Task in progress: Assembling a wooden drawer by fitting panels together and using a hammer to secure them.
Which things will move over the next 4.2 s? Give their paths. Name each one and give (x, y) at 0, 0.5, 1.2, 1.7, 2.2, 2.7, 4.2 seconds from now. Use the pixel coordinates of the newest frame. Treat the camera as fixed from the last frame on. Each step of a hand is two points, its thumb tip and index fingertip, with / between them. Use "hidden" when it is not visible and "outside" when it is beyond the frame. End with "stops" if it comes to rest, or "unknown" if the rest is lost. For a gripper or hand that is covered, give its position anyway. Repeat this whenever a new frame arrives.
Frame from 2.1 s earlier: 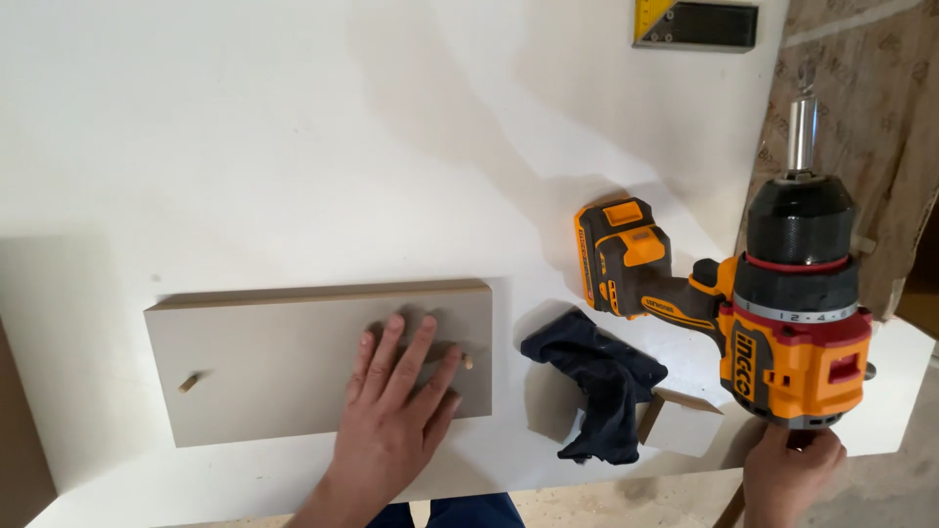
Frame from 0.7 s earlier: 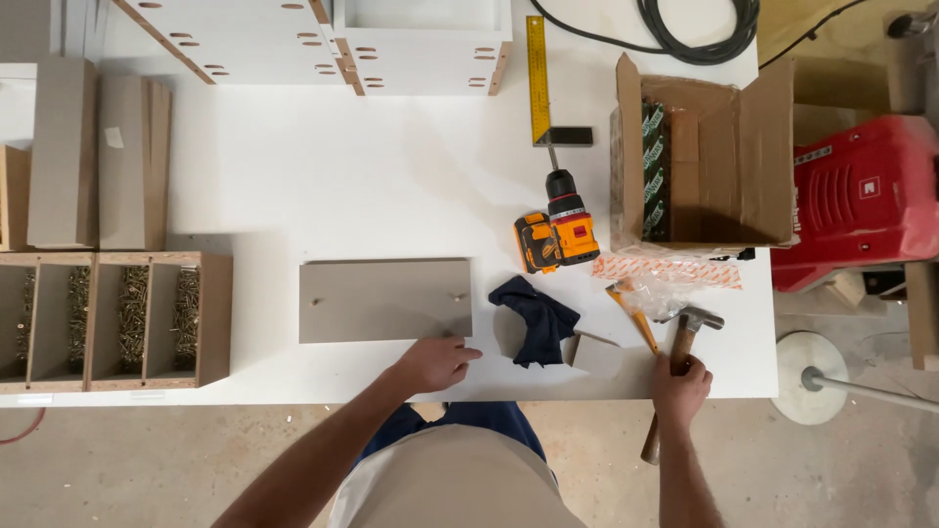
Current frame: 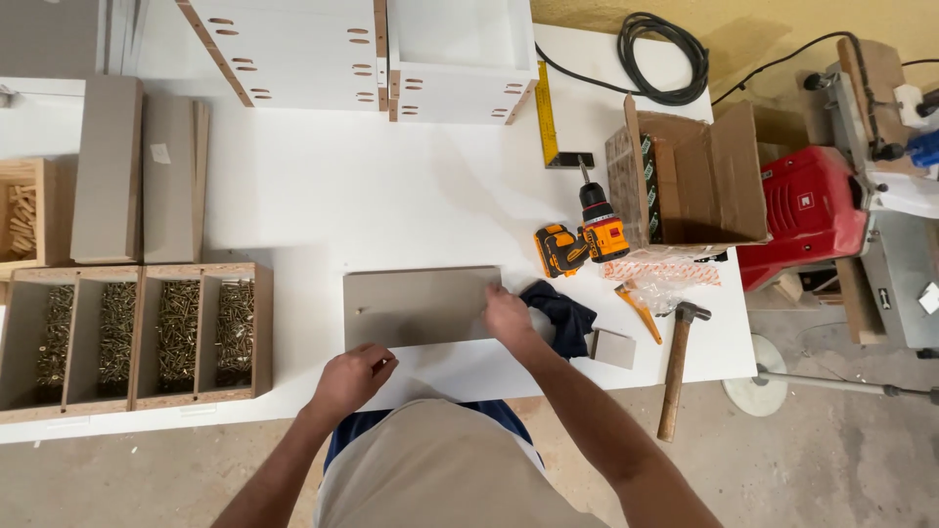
white drawer box: (461, 44) (461, 44) (461, 44) (460, 19) outside (484, 93) (453, 261)
left hand: (390, 366)/(389, 361) (374, 353)/(376, 350) (360, 285)/(347, 288) unknown
right hand: (489, 309)/(492, 287) (528, 312)/(520, 324) (447, 227)/(457, 253) (479, 44)/(451, 101) (498, 75)/(476, 91) (478, 197)/(462, 201) (501, 287)/(515, 272)

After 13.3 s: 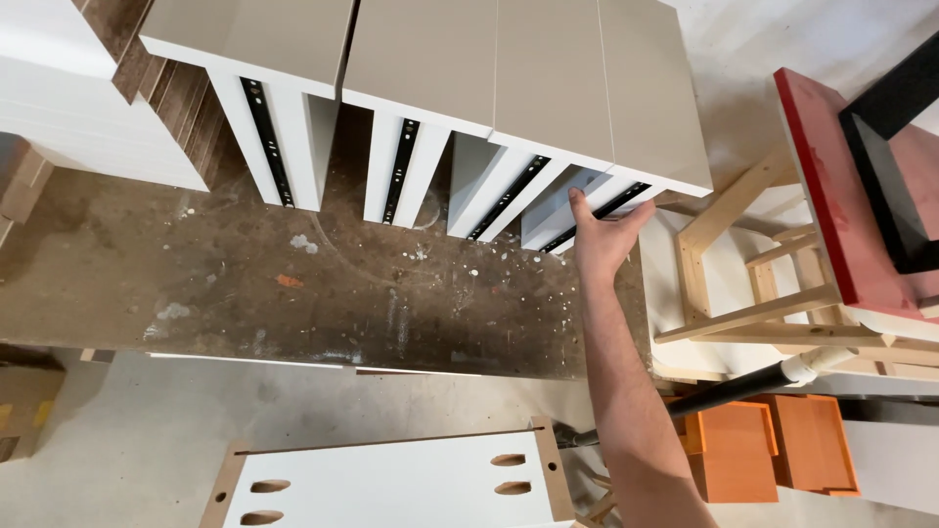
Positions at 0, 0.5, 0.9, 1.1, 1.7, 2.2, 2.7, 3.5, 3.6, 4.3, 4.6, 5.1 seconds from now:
white drawer box: hidden hidden (575, 478) (627, 514) outside outside outside hidden hidden hidden hidden hidden
drawer with gray front and black slide rail: (624, 154) (609, 172) (609, 172) (609, 172) hidden hidden hidden hidden hidden hidden hidden hidden
right hand: (576, 195)/(641, 190) (574, 305)/(592, 301) unknown

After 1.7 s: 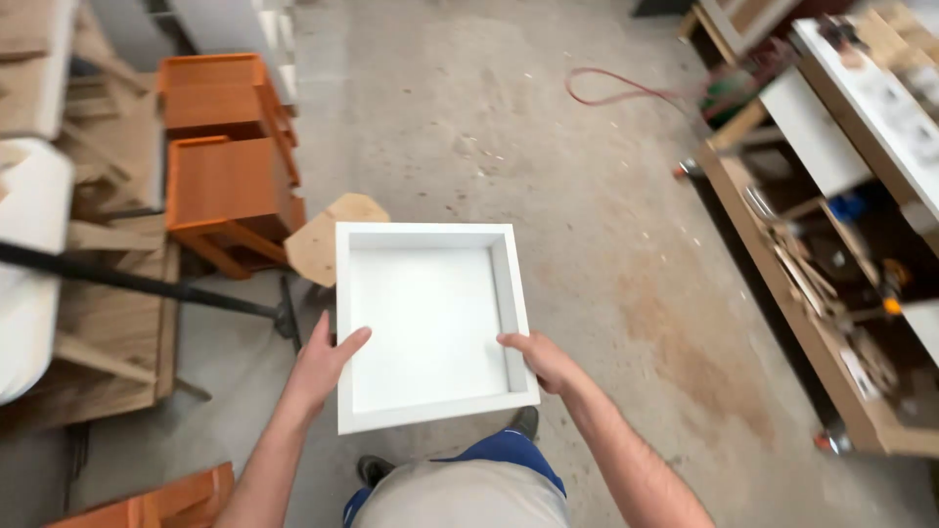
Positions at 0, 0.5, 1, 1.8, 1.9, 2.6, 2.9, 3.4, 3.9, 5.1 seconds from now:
white drawer box: (433, 323) (726, 367) (894, 307) outside outside outside outside outside outside outside
left hand: (377, 333)/(337, 315) (726, 321)/(681, 326) (871, 268)/(856, 254) outside outside outside outside outside outside outside
right hand: (497, 336)/(498, 342) (770, 391)/(740, 406) (910, 354)/(920, 366) outside outside outside outside outside outside outside

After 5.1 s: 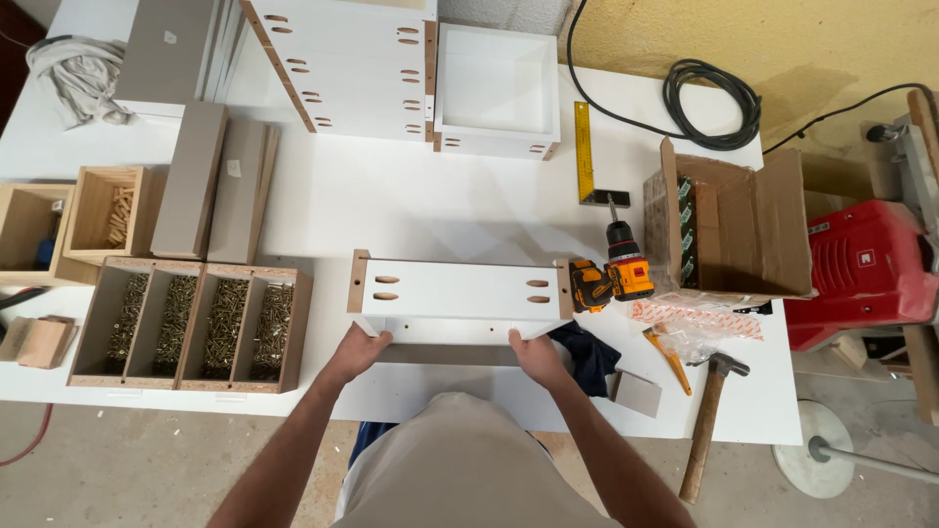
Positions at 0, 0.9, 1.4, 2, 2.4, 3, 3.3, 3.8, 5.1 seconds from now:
white drawer box: (459, 298) (458, 293) (457, 303) (459, 310) (456, 320) (454, 308) stops
left hand: (392, 334)/(378, 312) (395, 334)/(376, 308) (389, 337)/(378, 303) (395, 333)/(385, 303) (375, 323)/(379, 297) (370, 316)/(376, 292) (398, 334)/(388, 297) (400, 335)/(383, 296) (387, 338)/(383, 307)
right hand: (507, 330)/(518, 322) (508, 325)/(515, 315) (508, 338)/(515, 318) (507, 342)/(511, 324) (511, 323)/(514, 308) (517, 332)/(515, 322) (519, 338)/(516, 331) (509, 350)/(513, 336) (500, 340)/(512, 334)

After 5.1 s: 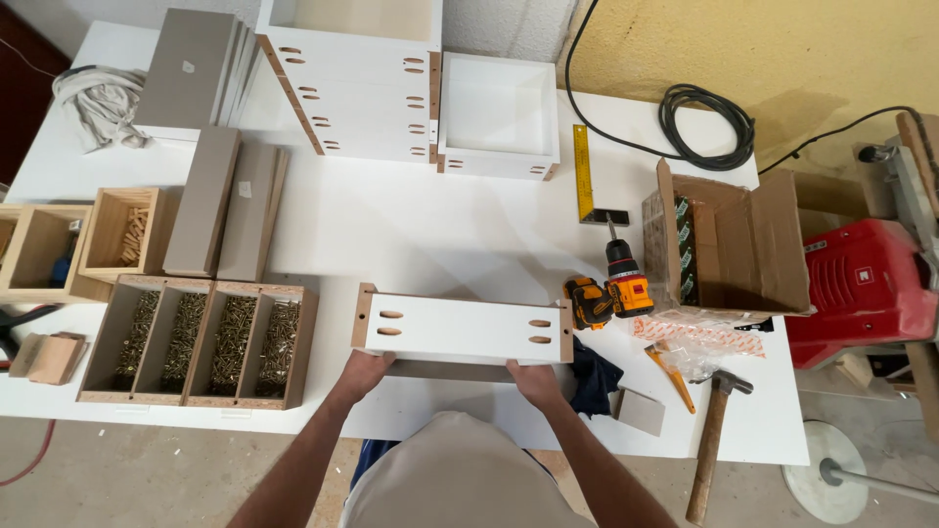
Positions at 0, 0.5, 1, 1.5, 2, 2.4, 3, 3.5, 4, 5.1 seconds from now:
white drawer box: (462, 329) (460, 336) (458, 326) (460, 336) (456, 328) (448, 335) (448, 334) (454, 339) (447, 333) (427, 338)
left hand: (393, 358)/(388, 327) (396, 355)/(387, 328) (393, 359)/(383, 331) (399, 352)/(391, 328) (394, 357)/(387, 346) (396, 354)/(391, 342) (400, 349)/(394, 337) (399, 353)/(396, 344) (390, 360)/(387, 343) (557, 379)/(554, 308)
right hand: (504, 359)/(516, 353) (510, 357)/(521, 344) (505, 356)/(519, 349) (508, 363)/(516, 357) (502, 371)/(518, 357) (609, 287)/(605, 253) (508, 296)/(526, 248) (520, 372)/(531, 326) (516, 376)/(533, 336) (513, 376)/(519, 318)

